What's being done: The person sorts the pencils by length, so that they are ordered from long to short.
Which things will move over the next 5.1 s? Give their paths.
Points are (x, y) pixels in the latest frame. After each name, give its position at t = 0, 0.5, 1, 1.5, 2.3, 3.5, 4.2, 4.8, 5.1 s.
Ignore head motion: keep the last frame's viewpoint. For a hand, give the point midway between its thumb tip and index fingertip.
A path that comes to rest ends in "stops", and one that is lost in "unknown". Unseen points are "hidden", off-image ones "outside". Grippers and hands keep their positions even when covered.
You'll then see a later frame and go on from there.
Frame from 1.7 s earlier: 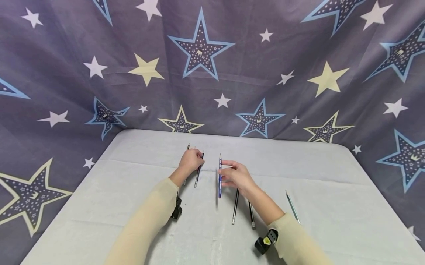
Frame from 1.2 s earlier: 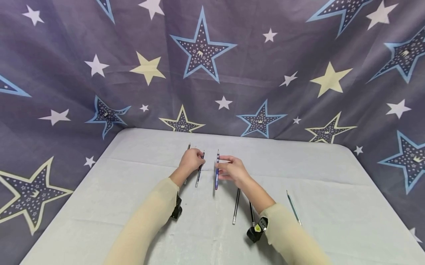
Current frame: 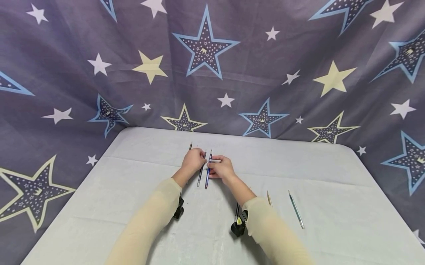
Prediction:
blue patterned pencil: (209, 169) (208, 169) (209, 170) (210, 170) (209, 171) (219, 172) stops
left hand: (201, 158) (201, 158) (201, 158) (201, 158) (201, 158) (204, 155) (213, 159) (224, 172) (229, 179)
right hand: (205, 161) (205, 161) (206, 162) (205, 162) (206, 162) (210, 160) (223, 162) (235, 169) (240, 175)

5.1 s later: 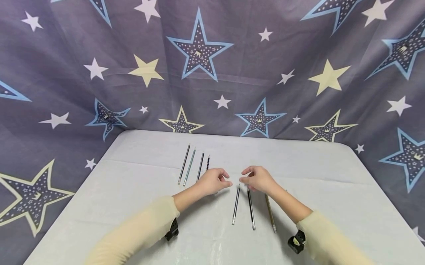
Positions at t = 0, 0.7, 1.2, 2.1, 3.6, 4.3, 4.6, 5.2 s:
black striped pencil: (236, 205) (236, 205) (236, 204) (232, 202) (228, 200) (225, 196) (222, 191) (218, 183)
black pencil: (251, 208) (251, 208) (252, 212) (255, 213) (254, 217) (248, 207) (244, 207) (243, 210)
left hand: (226, 180) (232, 194) (234, 195) (232, 194) (228, 191) (224, 186) (221, 181) (216, 172)
right hand: (237, 176) (244, 192) (243, 194) (243, 195) (242, 195) (242, 186) stops

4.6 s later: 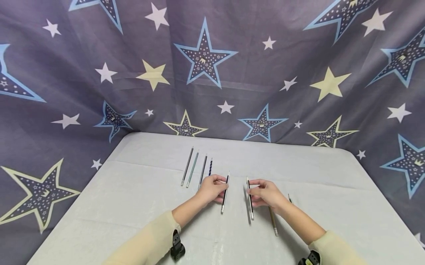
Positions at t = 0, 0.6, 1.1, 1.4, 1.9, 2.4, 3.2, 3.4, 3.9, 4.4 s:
black striped pencil: (225, 194) (221, 186) (219, 180) (220, 177) (219, 174) (218, 173) (221, 174) stops
black pencil: (250, 199) (250, 199) (249, 200) (249, 200) (249, 201) (249, 201) (249, 201) (249, 201) (248, 198) (247, 190)
left hand: (224, 183) (219, 175) (217, 170) (217, 167) (216, 165) (215, 165) (218, 167) stops

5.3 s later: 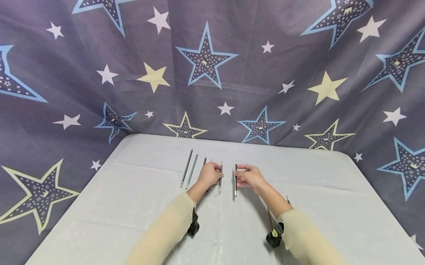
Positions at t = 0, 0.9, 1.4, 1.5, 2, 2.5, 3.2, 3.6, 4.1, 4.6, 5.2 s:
black striped pencil: (220, 177) (221, 176) (221, 175) (221, 175) (223, 174) (223, 174) (223, 174) (224, 176) (229, 177) stops
left hand: (218, 171) (218, 171) (219, 171) (218, 171) (218, 171) (219, 171) (218, 170) (219, 170) (224, 169) (239, 181) (252, 194)
right hand: (230, 169) (224, 168) (224, 167) (224, 167) (223, 168) (223, 168) (223, 168) (225, 167) (234, 166) (249, 171) (268, 183)

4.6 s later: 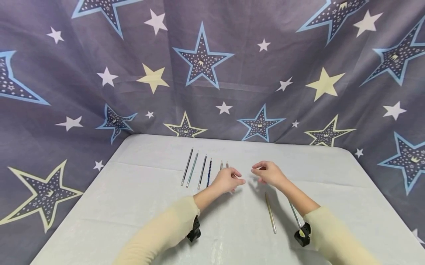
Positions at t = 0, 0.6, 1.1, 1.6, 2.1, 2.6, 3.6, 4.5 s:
tan wooden pencil: (270, 212) (270, 212) (270, 212) (271, 212) (271, 212) (263, 208) (259, 203) (254, 199)
green pencil: (296, 214) (296, 214) (296, 214) (295, 210) (295, 210) (296, 209) (305, 200) (291, 191)
left hand: (238, 179) (251, 191) (260, 202) (264, 204) (266, 203) (262, 199) (257, 194) (252, 188)
right hand: (248, 168) (267, 181) (282, 191) (283, 198) (283, 199) (284, 200) (291, 192) (281, 181)

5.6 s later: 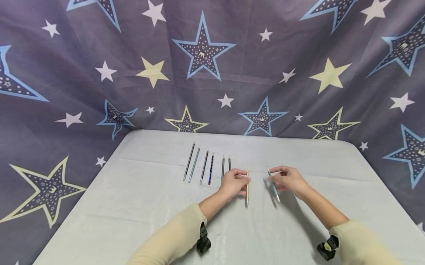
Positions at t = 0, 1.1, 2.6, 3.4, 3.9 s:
tan wooden pencil: (248, 185) (245, 177) (239, 168) (241, 168) (242, 170)
green pencil: (274, 185) (264, 185) stops
left hand: (245, 176) (242, 168) (236, 160) stops
right hand: (265, 174) (257, 174) (252, 175) stops

